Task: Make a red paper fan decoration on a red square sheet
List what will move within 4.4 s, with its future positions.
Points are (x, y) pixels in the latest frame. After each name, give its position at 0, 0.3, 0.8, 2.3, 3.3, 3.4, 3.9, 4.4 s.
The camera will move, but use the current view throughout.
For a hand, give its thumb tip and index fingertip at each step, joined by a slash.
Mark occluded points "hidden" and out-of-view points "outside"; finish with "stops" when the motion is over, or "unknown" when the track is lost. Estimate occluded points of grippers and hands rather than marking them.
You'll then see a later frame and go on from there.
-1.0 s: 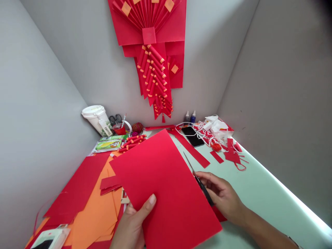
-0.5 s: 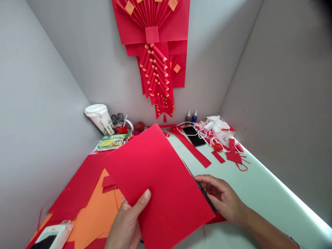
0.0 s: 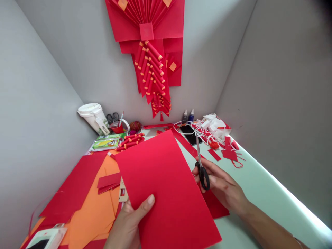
red paper sheet: (165, 190) (176, 199) (167, 197) (174, 200) (162, 195) (162, 196) (164, 195) (160, 197)
black-handled scissors: (201, 166) (209, 157) (206, 176) (211, 171) (195, 146) (195, 145) (187, 134) (188, 139)
left hand: (154, 195)/(148, 181) (166, 202)/(160, 184) (158, 199)/(152, 178) unknown
right hand: (210, 175)/(197, 160) (206, 173)/(202, 155) (200, 188)/(198, 173) (204, 190)/(205, 166) (190, 157)/(189, 145) (190, 155)/(189, 144) (187, 146)/(184, 135) (189, 149)/(183, 139)

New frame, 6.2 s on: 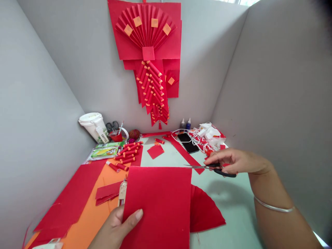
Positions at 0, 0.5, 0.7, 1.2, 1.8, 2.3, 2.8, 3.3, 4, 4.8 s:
red paper sheet: (158, 207) (159, 209) (159, 210) (160, 211) (160, 211) (160, 211) (160, 211) (164, 213) (165, 212) (171, 214)
black-handled scissors: (212, 167) (212, 170) (212, 170) (212, 170) (211, 169) (211, 169) (212, 165) (208, 171) (204, 169) (194, 162)
left hand: (143, 210)/(148, 203) (143, 210)/(150, 205) (146, 209)/(151, 204) (146, 209)/(152, 204) (147, 210)/(151, 203) (146, 210)/(151, 206) (147, 211)/(152, 207) (148, 212)/(155, 205) (149, 214)/(157, 203) (151, 217)/(158, 202)
right hand: (221, 172)/(204, 165) (221, 174)/(204, 166) (221, 174)/(204, 166) (219, 174)/(204, 168) (218, 173)/(204, 166) (218, 173)/(204, 165) (219, 169)/(204, 163) (217, 175)/(201, 169) (211, 172)/(198, 167) (201, 167)/(190, 161)

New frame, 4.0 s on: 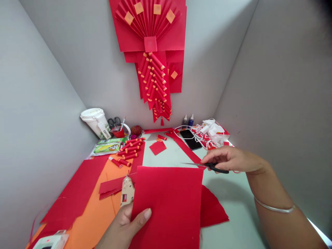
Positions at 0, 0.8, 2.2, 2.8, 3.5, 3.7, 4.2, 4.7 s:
red paper sheet: (168, 207) (174, 209) (166, 206) (187, 187) (185, 184) (182, 181) (182, 174) (182, 163)
black-handled scissors: (207, 165) (197, 159) (155, 140) stops
left hand: (152, 209)/(159, 198) (154, 212)/(160, 197) (149, 204)/(157, 190) (157, 209)/(160, 202) (152, 194)/(153, 197) (159, 198)/(166, 196) (166, 206)/(166, 200) (160, 202)/(162, 192)
right hand: (215, 169)/(201, 164) (204, 164)/(193, 158) (158, 141)/(159, 150) (207, 161)/(203, 156) (214, 166)/(207, 161) (209, 167)/(206, 166) (210, 169)/(207, 162) (212, 167)/(210, 159)

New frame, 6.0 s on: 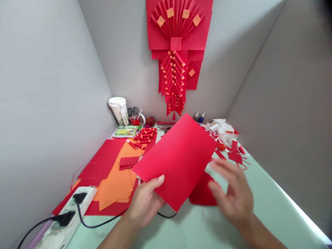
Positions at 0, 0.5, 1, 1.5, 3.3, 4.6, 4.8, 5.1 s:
red paper sheet: (177, 160) (184, 167) (155, 151) (161, 152) hidden (196, 180) stops
pleated red paper fan: (202, 192) (202, 192) (197, 182) (203, 183) (204, 181) (197, 173) stops
left hand: (165, 174)/(170, 163) (163, 170)/(169, 163) (147, 160)/(150, 153) (149, 160)/(152, 153) unknown
right hand: (210, 180)/(211, 164) (216, 155)/(216, 154) (206, 191)/(202, 170) (192, 200)/(193, 189) (209, 204)/(205, 195) (200, 200)/(194, 194) (200, 198)/(193, 194) (208, 185)/(202, 179)

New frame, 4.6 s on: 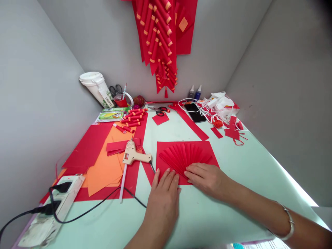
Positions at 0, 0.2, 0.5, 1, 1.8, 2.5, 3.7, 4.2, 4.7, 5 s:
left hand: (177, 188)/(180, 177) (182, 190)/(183, 174) (190, 194)/(188, 173) (188, 193)/(190, 177) (190, 194)/(191, 176) (196, 198)/(193, 173) (175, 209)/(171, 183) (190, 199)/(189, 178) stops
right hand: (191, 180)/(185, 175) (191, 179)/(184, 175) (200, 166)/(194, 160) (207, 159)/(202, 150) (213, 149)/(207, 144) (215, 150)/(208, 144) (206, 168)/(200, 149) (204, 170)/(199, 150) (203, 171)/(197, 151) (206, 170)/(201, 146)

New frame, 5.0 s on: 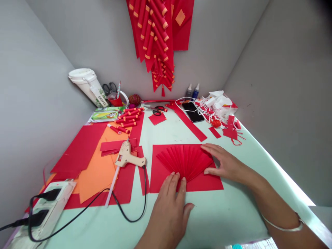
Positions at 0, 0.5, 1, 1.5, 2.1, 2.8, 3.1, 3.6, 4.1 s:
right hand: (205, 171)/(199, 147) (204, 168)/(199, 148) (205, 169)/(199, 148) (209, 163)/(201, 152) (210, 163)/(201, 153) (212, 161)/(205, 151) (212, 161)/(204, 153) (210, 162)/(203, 152) (210, 163)/(201, 151)

